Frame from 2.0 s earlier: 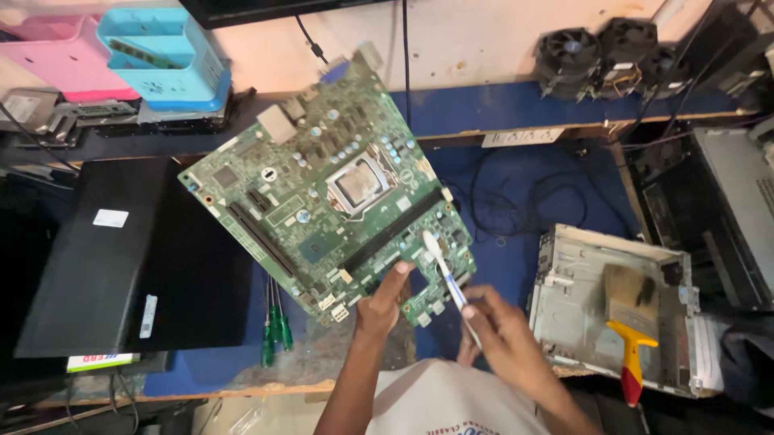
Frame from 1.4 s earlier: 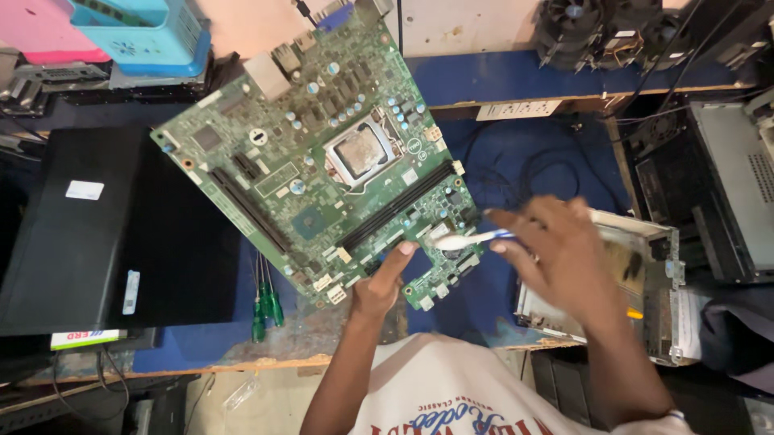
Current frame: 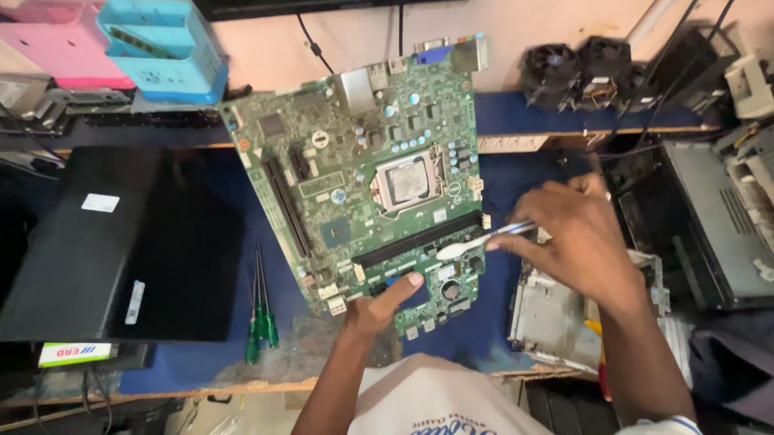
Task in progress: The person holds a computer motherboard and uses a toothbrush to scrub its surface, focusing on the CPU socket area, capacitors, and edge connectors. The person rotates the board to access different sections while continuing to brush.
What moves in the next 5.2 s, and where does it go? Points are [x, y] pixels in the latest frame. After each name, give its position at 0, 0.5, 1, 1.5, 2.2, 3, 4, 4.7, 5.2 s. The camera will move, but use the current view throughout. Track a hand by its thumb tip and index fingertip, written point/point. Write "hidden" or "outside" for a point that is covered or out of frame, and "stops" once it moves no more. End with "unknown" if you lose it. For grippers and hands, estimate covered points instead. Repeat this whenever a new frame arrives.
green computer motherboard: [365, 193] [346, 189] [342, 191] [355, 192] [332, 188] [302, 193] [278, 198] [316, 197] [366, 204]
white and blue toothbrush: [508, 231] [484, 230] [500, 223] [488, 251] [507, 250] [481, 264] [458, 286] [497, 251] [545, 219]
left hand: [414, 280]/[408, 250] [407, 274]/[408, 256] [403, 279]/[403, 265] [405, 281]/[402, 275] [395, 277]/[396, 262] [410, 267]/[409, 249] [397, 260]/[398, 243] [412, 256]/[411, 246] [278, 282]/[319, 234]
right hand: [491, 249]/[519, 230] [470, 241]/[500, 223] [481, 240]/[509, 225] [476, 272]/[499, 249] [487, 273]/[513, 254] [484, 267]/[494, 260] [464, 302]/[477, 298] [471, 260]/[463, 245] [508, 233]/[500, 227]

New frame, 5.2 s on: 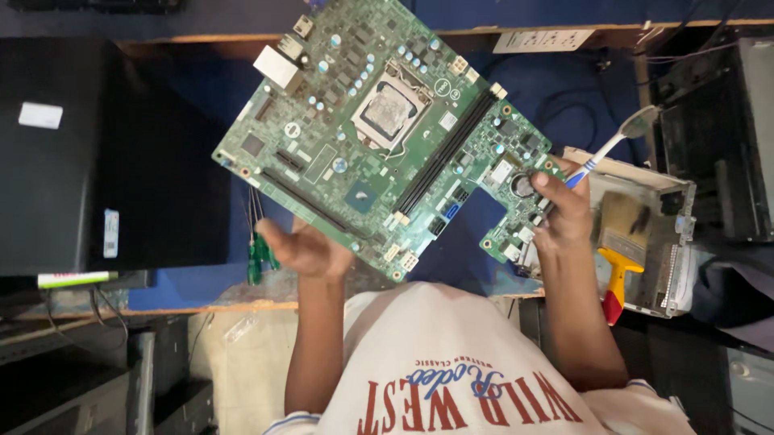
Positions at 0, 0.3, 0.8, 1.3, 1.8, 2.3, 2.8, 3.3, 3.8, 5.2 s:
green computer motherboard: [375, 139] [359, 138] [359, 126] [367, 132] [354, 130] [352, 132] [351, 129] [340, 114] [327, 111] [318, 111]
white and blue toothbrush: [585, 169] [578, 174] [476, 254] [474, 252] [477, 233] [478, 221] [464, 242] [452, 260] [444, 266] [503, 214]
left hand: [270, 226]/[318, 171] [309, 192]/[314, 163] [339, 212]/[339, 220] [353, 222]/[351, 235] [338, 221]/[337, 243] [342, 230]/[343, 243] [340, 228]/[339, 243] [330, 222]/[331, 235] [321, 225]/[322, 235] [330, 228]/[330, 243]
right hand: [538, 182]/[528, 174] [600, 169]/[543, 168] [477, 260]/[450, 255] [472, 248]/[449, 250] [473, 237]/[449, 242] [470, 233]/[448, 240] [464, 236]/[443, 239] [450, 270]/[430, 269] [439, 270]/[419, 268] [501, 220]/[490, 203]

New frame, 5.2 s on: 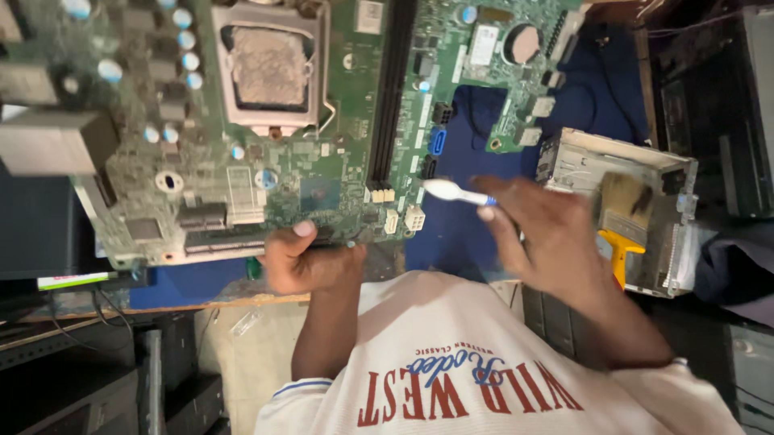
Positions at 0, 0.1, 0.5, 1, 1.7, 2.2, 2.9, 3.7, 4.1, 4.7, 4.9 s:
green computer motherboard: [288, 106] [288, 99] [316, 92] [320, 97] [310, 126] [306, 138] [296, 147] [297, 157] [308, 161] [297, 145] [291, 153]
white and blue toothbrush: [487, 202] [473, 212] [485, 204] [476, 214] [457, 209] [456, 239] [443, 236] [442, 201] [453, 179] [462, 185] [436, 237]
left hand: [311, 228]/[313, 243] [309, 223]/[307, 241] [328, 205]/[326, 216] [318, 208]/[320, 231] [351, 242]/[353, 216] [356, 252]/[345, 193] [361, 251]/[386, 216] [368, 264]/[381, 219] [372, 264]/[384, 225] [363, 263]/[372, 219] [358, 264]/[352, 215]
right hand: [486, 209]/[474, 191] [483, 222]/[471, 197] [481, 219]/[472, 197] [482, 222]/[464, 194] [463, 234]/[473, 236] [455, 242]/[473, 252] [442, 247]/[455, 247] [441, 232]/[447, 218] [453, 216]/[465, 221] [459, 215]/[471, 224] [436, 240]/[450, 243]

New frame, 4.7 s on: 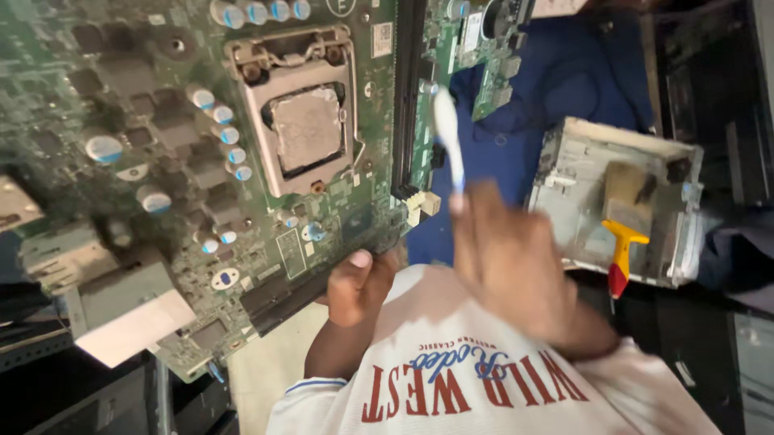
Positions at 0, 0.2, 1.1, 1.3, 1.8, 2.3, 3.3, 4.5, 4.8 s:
green computer motherboard: [293, 145] [287, 153] [311, 119] [320, 111] [330, 110] [336, 112] [329, 148] [322, 141] [319, 136]
white and blue toothbrush: [458, 184] [432, 236] [503, 163] [508, 182] [498, 188] [505, 211] [479, 176] [505, 140] [526, 156]
left hand: [360, 263]/[369, 219] [355, 264]/[348, 215] [324, 249]/[324, 262] [325, 238]/[325, 251] [317, 234]/[320, 218] [317, 233]/[320, 227] [368, 273]/[370, 237] [339, 274]/[319, 219] [319, 259]/[322, 267]
right hand: [455, 215]/[467, 223] [432, 240]/[447, 242] [520, 180]/[525, 182] [511, 200]/[526, 203] [514, 207]/[532, 219] [517, 236]/[527, 238] [482, 198]/[496, 208] [521, 154]/[531, 165] [527, 157]/[536, 187]

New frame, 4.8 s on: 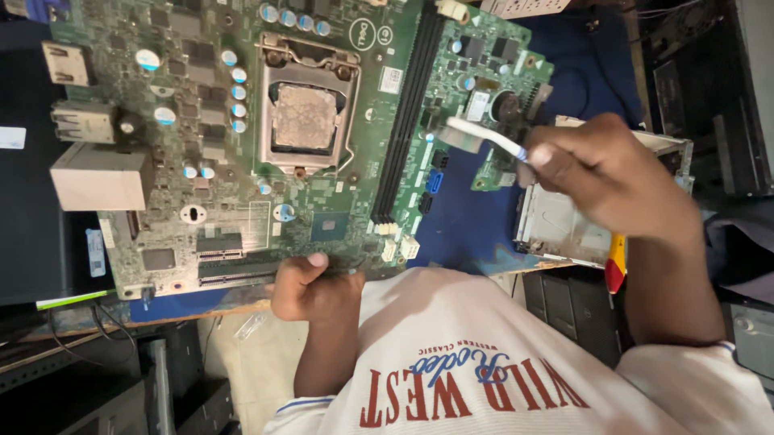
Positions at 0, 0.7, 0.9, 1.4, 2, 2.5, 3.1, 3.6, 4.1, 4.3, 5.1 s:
green computer motherboard: [312, 140] [317, 136] [322, 134] [384, 139] [436, 182] [339, 115] [327, 108] [326, 109] [326, 111] [327, 110] [311, 103]
white and blue toothbrush: [520, 153] [528, 127] [528, 176] [582, 138] [613, 119] [533, 211] [506, 200] [511, 191] [522, 180] [526, 172] [527, 170]
left hand: [318, 264]/[322, 272] [309, 257]/[312, 259] [310, 253]/[315, 255] [365, 229]/[378, 205] [360, 218]/[354, 176] [280, 200]/[260, 156] [266, 209]/[253, 163] [268, 213]/[251, 161] [263, 211]/[252, 169] [270, 216]/[255, 172] [263, 220]/[239, 172]
right hand: [521, 155]/[532, 185] [537, 148]/[548, 150] [517, 192]/[527, 183] [546, 146]/[537, 138] [601, 106]/[580, 116] [543, 220]/[529, 199] [520, 206]/[516, 180] [533, 193]/[527, 163] [536, 184]/[531, 152] stops

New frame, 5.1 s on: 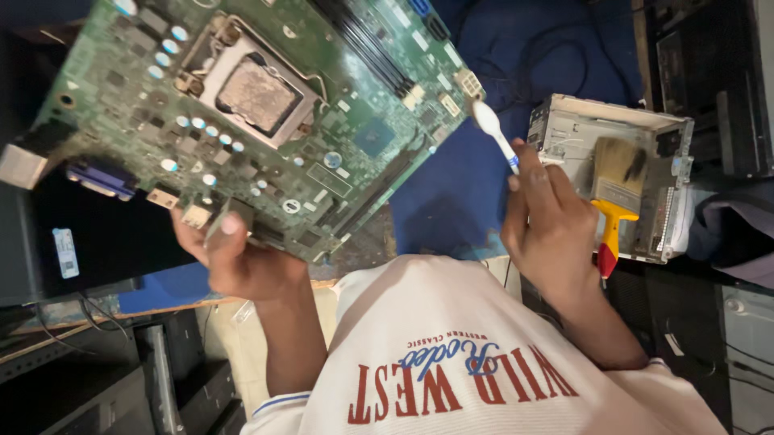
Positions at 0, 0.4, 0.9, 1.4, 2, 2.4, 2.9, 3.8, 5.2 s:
green computer motherboard: [281, 97] [272, 101] [279, 99] [294, 107] [258, 95] [276, 83] [269, 85] [263, 79] [245, 85]
white and blue toothbrush: [513, 161] [509, 152] [498, 169] [486, 162] [491, 171] [421, 221] [456, 175] [392, 247] [392, 261]
left hand: [235, 224]/[207, 173] [220, 220]/[198, 168] [227, 220]/[205, 170] [238, 223]/[216, 172] [208, 213]/[178, 163] [225, 197]/[200, 152] [220, 202]/[195, 151] [209, 192]/[185, 142] [240, 219]/[185, 174]
right hand: [521, 174]/[517, 138] [512, 178]/[507, 143] [510, 179]/[504, 141] [502, 182]/[488, 146] [497, 185]/[488, 163] [443, 207]/[431, 189] [459, 203]/[446, 181] [423, 228]/[416, 208] [392, 264]/[393, 272]

